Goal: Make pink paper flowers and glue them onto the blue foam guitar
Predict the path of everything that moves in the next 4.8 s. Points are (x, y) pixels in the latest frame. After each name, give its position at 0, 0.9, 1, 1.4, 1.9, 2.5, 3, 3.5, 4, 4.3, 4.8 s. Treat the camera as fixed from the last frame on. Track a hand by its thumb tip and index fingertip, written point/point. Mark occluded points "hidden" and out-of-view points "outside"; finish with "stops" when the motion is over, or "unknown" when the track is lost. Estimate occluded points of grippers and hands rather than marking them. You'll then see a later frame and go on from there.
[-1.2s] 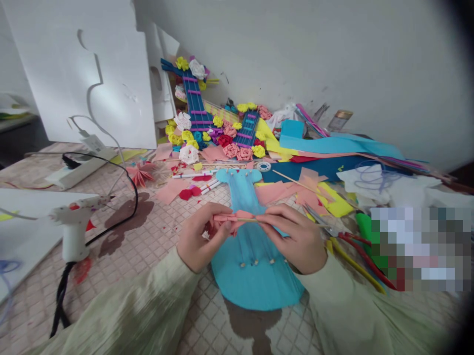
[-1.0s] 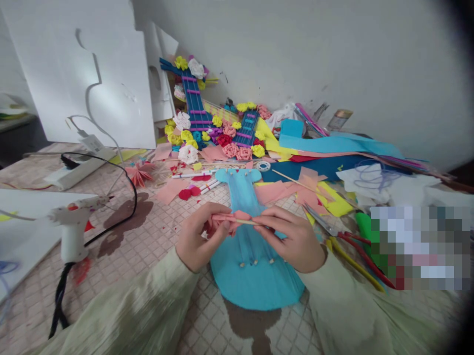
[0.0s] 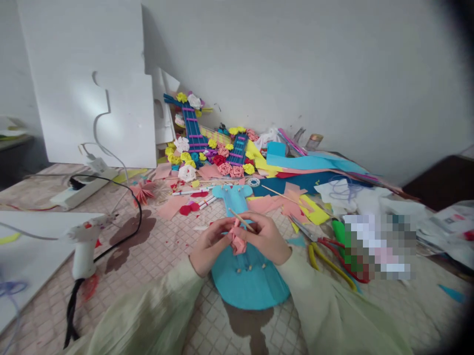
short wooden stick: (240, 218) (244, 229) (245, 229) (244, 228) (246, 229) (247, 232) (249, 229) (246, 232) stops
left hand: (234, 235)/(237, 222) (232, 238)/(236, 223) (233, 239)/(236, 223) (235, 241)/(238, 223) (234, 240)/(239, 226) (235, 244)/(241, 227) (238, 246)/(237, 234) (237, 248)/(234, 240) (235, 238)/(232, 235) stops
right hand: (234, 231)/(233, 223) (240, 239)/(236, 227) (240, 239)/(238, 228) (241, 241)/(239, 227) (242, 239)/(242, 228) (243, 244)/(246, 233) (242, 237)/(244, 235) (239, 240)/(239, 230) (236, 238)/(235, 220) (237, 235)/(235, 216) (235, 241)/(237, 234)

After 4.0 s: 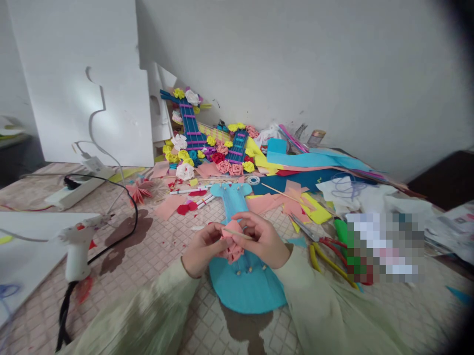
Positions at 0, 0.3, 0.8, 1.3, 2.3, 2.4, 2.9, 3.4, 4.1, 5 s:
short wooden stick: (240, 234) (241, 232) (241, 236) (242, 236) (249, 231) stops
right hand: (233, 239)/(232, 220) (234, 236)/(233, 216) (232, 243)/(234, 235) stops

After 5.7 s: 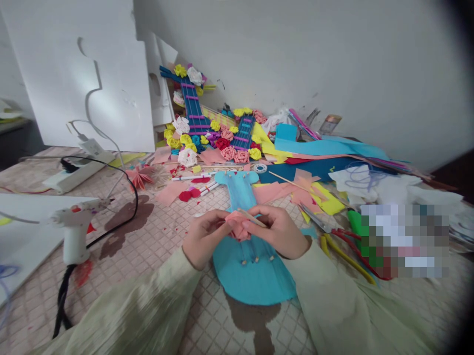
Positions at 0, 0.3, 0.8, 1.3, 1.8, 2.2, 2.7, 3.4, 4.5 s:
pink paper flower: (238, 225) (232, 223) (234, 226) (233, 227) (234, 228) (233, 231) (231, 236) (230, 237) (230, 242)
short wooden stick: (253, 219) (257, 191) (230, 217) (231, 218) (232, 218) (231, 217) (232, 220) stops
left hand: (238, 222)/(238, 224) (234, 217)/(232, 219) (236, 222)/(234, 214) (237, 223)/(233, 214) (238, 220)/(235, 215) (238, 219)/(235, 213) (237, 223)/(237, 219) (238, 221)/(236, 217) (237, 224)/(234, 214)
right hand: (242, 224)/(242, 225) (255, 207)/(248, 206) (247, 215)/(254, 226) (244, 221)/(241, 214) (247, 219)/(241, 212) (248, 220)/(239, 215) (246, 223)/(241, 219) (248, 222)/(236, 220) (241, 222)/(238, 223)

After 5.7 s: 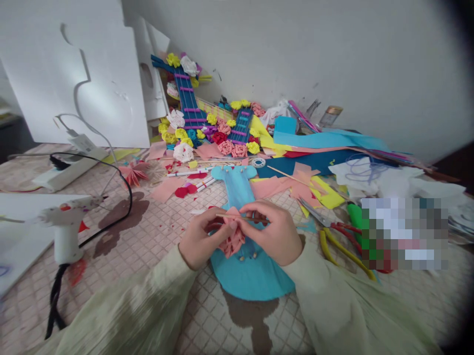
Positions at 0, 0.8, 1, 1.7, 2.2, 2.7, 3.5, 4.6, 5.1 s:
pink paper flower: (231, 235) (227, 235) (226, 236) (232, 227) (230, 223) (226, 227) (223, 229) (229, 222) (227, 223)
short wooden stick: (238, 218) (241, 222) (240, 223) (234, 213) (237, 219) (240, 228) (236, 225) (234, 219) (232, 219)
left hand: (237, 224)/(237, 224) (231, 218)/(232, 220) (228, 215)/(229, 219) (237, 226)/(230, 208) (236, 221)/(232, 211) (229, 215)/(230, 223) (225, 213)/(227, 219) (234, 224)/(232, 205) (230, 224)/(229, 205)
right hand: (241, 219)/(240, 216) (237, 223)/(234, 215) (236, 224)/(234, 217) (241, 214)/(240, 215) (240, 221)/(240, 215) (235, 229)/(236, 231) (233, 226)/(230, 227) (241, 219)/(238, 219) (239, 222)/(236, 224)

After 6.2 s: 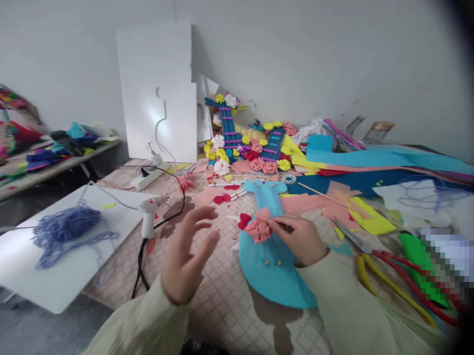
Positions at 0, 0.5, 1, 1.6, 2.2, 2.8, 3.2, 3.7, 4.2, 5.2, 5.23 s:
white hot glue gun: (150, 212) (148, 211) (208, 282) (243, 271) (245, 271) (244, 270) (243, 270) (242, 270) (238, 268) (138, 220) (132, 217)
left hand: (214, 230)/(214, 213) (160, 218)/(150, 229) (208, 270)/(209, 257) (226, 274)/(231, 265) (227, 274)/(232, 266) (226, 274)/(232, 266) (226, 275)/(231, 267) (224, 275)/(231, 267) (223, 273)/(229, 267) (161, 230)/(156, 235) (156, 227)/(151, 234)

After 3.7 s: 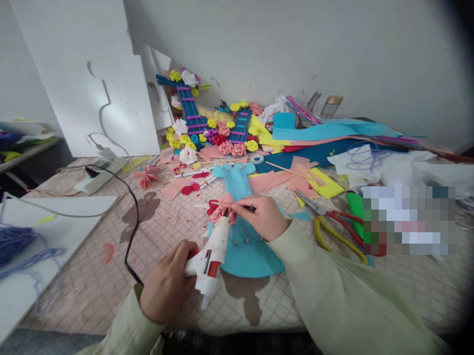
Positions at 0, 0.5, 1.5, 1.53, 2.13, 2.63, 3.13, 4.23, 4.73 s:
pink paper flower: (224, 209) (225, 210) (224, 213) (224, 212) (224, 213) (220, 221) (222, 215) (219, 220) (217, 219)
short wooden stick: (240, 206) (239, 206) (240, 206) (240, 206) (241, 206) (232, 209) (234, 207) (225, 217) (221, 218)
white hot glue gun: (210, 256) (206, 255) (73, 230) (64, 228) (99, 222) stops
left hand: (191, 266)/(198, 257) (191, 264)/(196, 257) (107, 236)/(105, 242) (102, 234)/(99, 243) (99, 235)/(98, 248) (194, 256)/(196, 223) (230, 222)/(227, 214) (221, 225)/(222, 220) (218, 217)/(218, 219)
right hand: (234, 206)/(229, 212) (234, 206)/(229, 213) (236, 206)/(232, 212) (236, 206)/(232, 212) (236, 206)/(232, 211) (232, 210)/(229, 216) (232, 210)/(229, 216) (228, 220)/(228, 221) (224, 222)/(225, 224)

